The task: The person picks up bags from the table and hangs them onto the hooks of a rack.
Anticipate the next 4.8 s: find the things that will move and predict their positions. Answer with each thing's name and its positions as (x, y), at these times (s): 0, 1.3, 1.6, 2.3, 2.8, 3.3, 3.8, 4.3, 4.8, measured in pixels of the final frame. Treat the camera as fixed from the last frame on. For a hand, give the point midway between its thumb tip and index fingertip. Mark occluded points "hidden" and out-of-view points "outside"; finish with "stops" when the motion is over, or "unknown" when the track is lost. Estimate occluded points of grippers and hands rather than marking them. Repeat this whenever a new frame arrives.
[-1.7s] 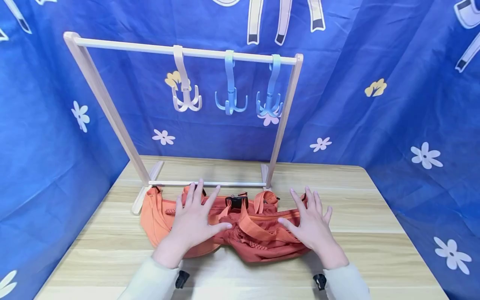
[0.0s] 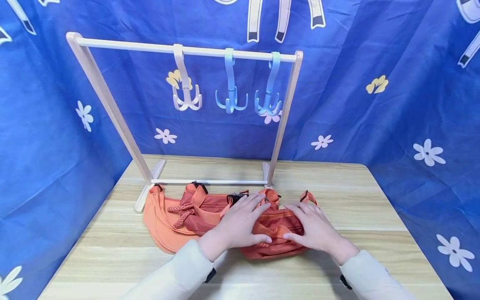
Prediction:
left hand: (258, 222) (255, 237) (252, 237) (252, 228) (253, 217) (254, 200) (255, 177) (256, 158) (260, 143)
right hand: (272, 221) (271, 235) (272, 237) (276, 229) (279, 218) (281, 201) (282, 178) (284, 156) (289, 138)

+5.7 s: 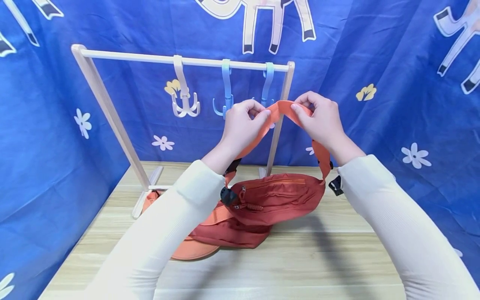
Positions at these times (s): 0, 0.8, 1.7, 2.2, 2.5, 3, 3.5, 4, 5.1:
left hand: (256, 112) (250, 103) (253, 115) (255, 121) (255, 125) (244, 136) (225, 151) (204, 167) (183, 197)
right hand: (282, 104) (275, 95) (274, 110) (274, 117) (274, 119) (282, 124) (285, 134) (273, 156) (221, 210)

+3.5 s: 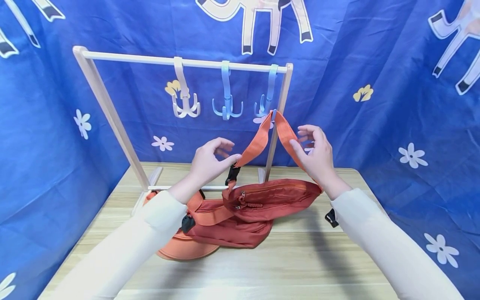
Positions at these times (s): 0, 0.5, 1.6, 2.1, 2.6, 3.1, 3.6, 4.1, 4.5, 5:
dark red waist bag with orange strap: (224, 227) (224, 227) (224, 227) (224, 227) (224, 227) (209, 225) (207, 228) (207, 226) (205, 227) (200, 229)
left hand: (224, 151) (204, 167) (182, 196) (180, 201) (181, 208) (181, 213) (180, 216) (180, 215) (176, 210) (171, 203)
right hand: (283, 134) (271, 156) (220, 209) (196, 222) (184, 217) (186, 215) (188, 218) (189, 216) (187, 212) (182, 207)

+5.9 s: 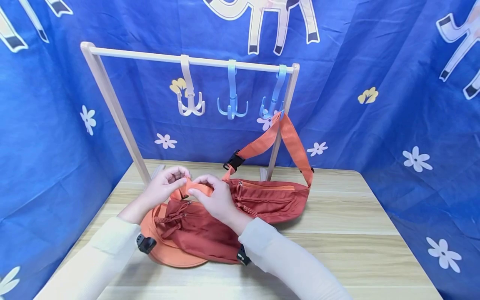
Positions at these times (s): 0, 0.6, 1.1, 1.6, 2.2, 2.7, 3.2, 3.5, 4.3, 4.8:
dark red waist bag with orange strap: (205, 234) (200, 237) (194, 242) (190, 245) (194, 251) (203, 230) (216, 227) (230, 228) (249, 227) (248, 224)
left hand: (175, 179) (171, 172) (159, 165) (143, 156) (141, 148) (153, 134) (176, 128) (191, 125) (221, 118) (219, 114)
right hand: (177, 187) (170, 180) (161, 174) (145, 166) (152, 155) (169, 139) (194, 131) (210, 126) (240, 117) (240, 114)

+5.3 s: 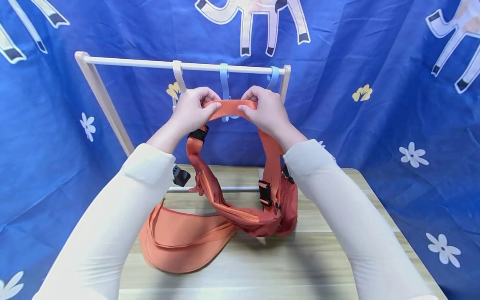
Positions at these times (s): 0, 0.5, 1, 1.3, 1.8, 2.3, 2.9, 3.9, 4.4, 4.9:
dark red waist bag with orange strap: (237, 216) (236, 214) (236, 217) (237, 219) (237, 221) (236, 221) (231, 219) (226, 217) stops
left hand: (206, 102) (202, 93) (203, 103) (204, 110) (202, 115) (191, 121) (180, 135) (154, 165) (152, 187) (154, 205)
right hand: (228, 103) (224, 98) (222, 108) (222, 114) (221, 120) (218, 120) (202, 128) (168, 171) (162, 195) (165, 212)

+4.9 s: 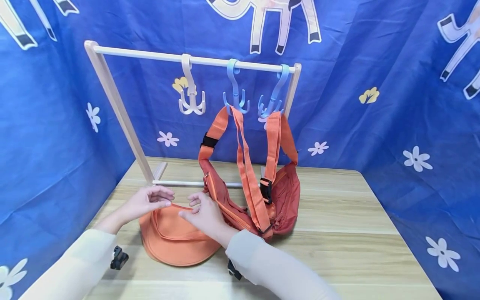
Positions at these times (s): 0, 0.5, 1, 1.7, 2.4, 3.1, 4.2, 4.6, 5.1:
orange crescent bag: (181, 233) (181, 233) (181, 233) (181, 231) (175, 238) (165, 248) (156, 246) (154, 243) (169, 227)
left hand: (158, 199) (161, 216) (160, 228) (158, 232) (150, 229) (146, 206) (141, 174) (142, 160) (143, 142)
right hand: (170, 206) (172, 220) (173, 230) (174, 237) (165, 235) (156, 215) (151, 185) (152, 172) (158, 153)

